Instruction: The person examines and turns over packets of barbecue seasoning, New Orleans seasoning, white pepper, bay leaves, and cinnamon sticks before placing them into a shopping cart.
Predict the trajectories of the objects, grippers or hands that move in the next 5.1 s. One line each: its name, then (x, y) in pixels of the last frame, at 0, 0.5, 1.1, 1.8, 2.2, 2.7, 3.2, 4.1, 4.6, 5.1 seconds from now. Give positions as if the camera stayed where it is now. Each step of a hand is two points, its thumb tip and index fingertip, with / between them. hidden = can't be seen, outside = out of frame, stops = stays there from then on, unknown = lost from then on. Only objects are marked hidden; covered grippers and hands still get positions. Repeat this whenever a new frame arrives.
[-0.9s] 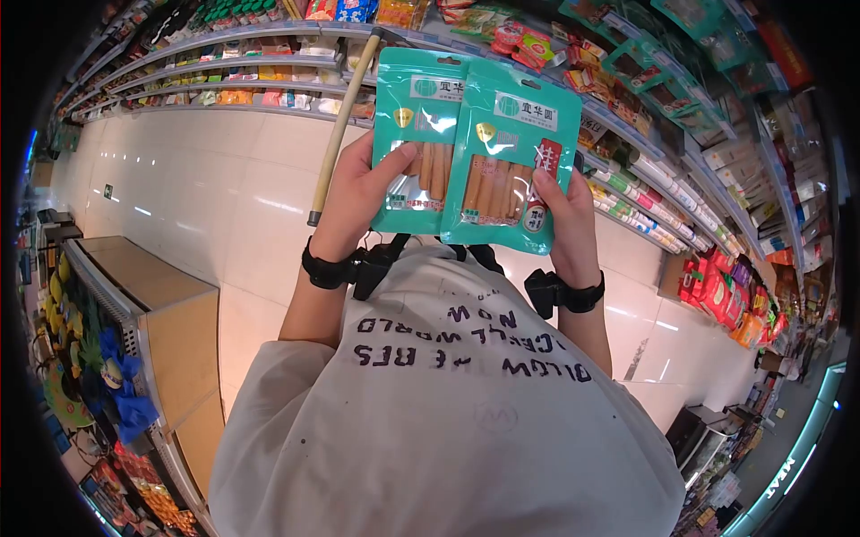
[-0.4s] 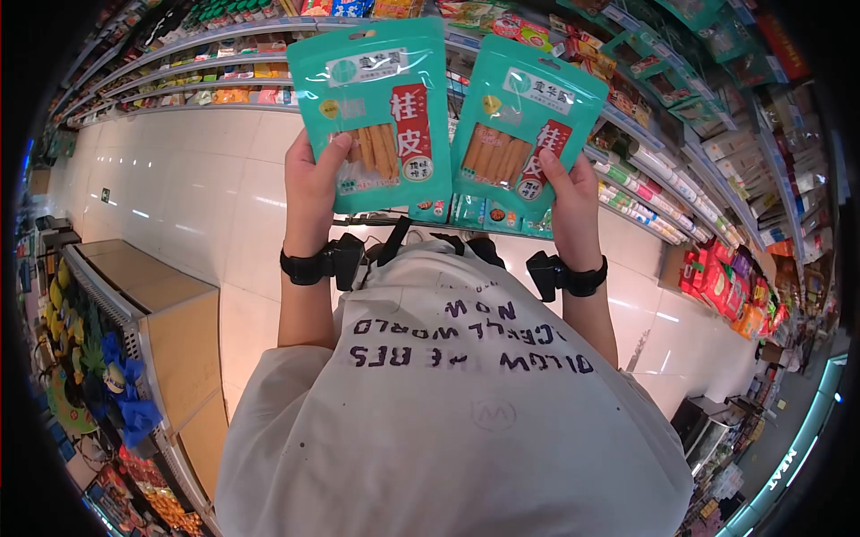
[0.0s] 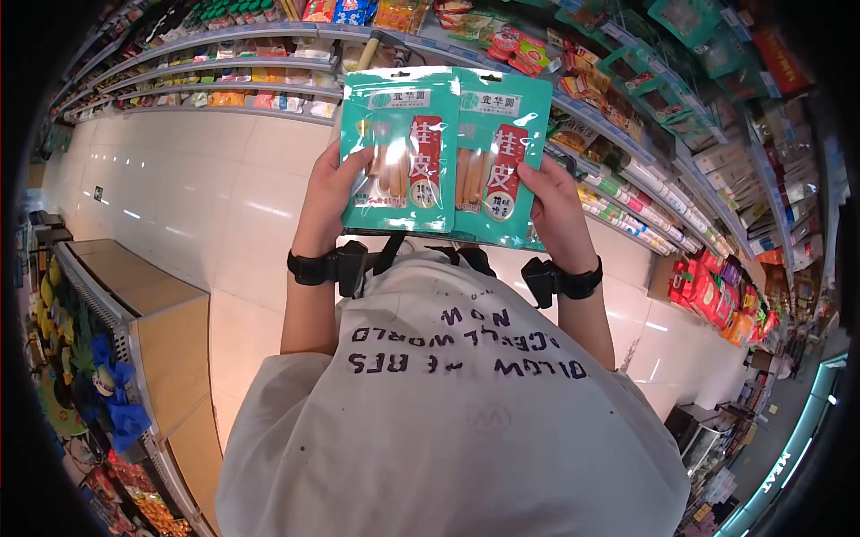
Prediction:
teal cinnamon stick packet: (400, 150) (406, 142) (424, 136) (441, 135) (461, 128) (446, 129) (461, 117) (427, 125) (436, 119) (454, 139)
teal cinnamon stick packet: (494, 157) (486, 151) (496, 143) (495, 138) (485, 128) (469, 137) (504, 135) (503, 146) (522, 142) (509, 151)
left hand: (367, 151)/(375, 141) (377, 138)/(383, 124) (399, 137)/(399, 115) (424, 134)/(422, 116) (449, 129)/(437, 95) (437, 135)/(464, 121) (428, 121)/(449, 116) (413, 136)/(416, 113) (411, 117)/(411, 99) (430, 129)/(436, 122)
right hand: (526, 163)/(508, 150) (526, 145)/(504, 133) (521, 156)/(505, 137) (485, 151)/(472, 132) (479, 146)/(477, 110) (455, 150)/(478, 108) (484, 144)/(529, 100) (549, 149)/(542, 139) (553, 144)/(546, 135) (529, 137)/(515, 129)

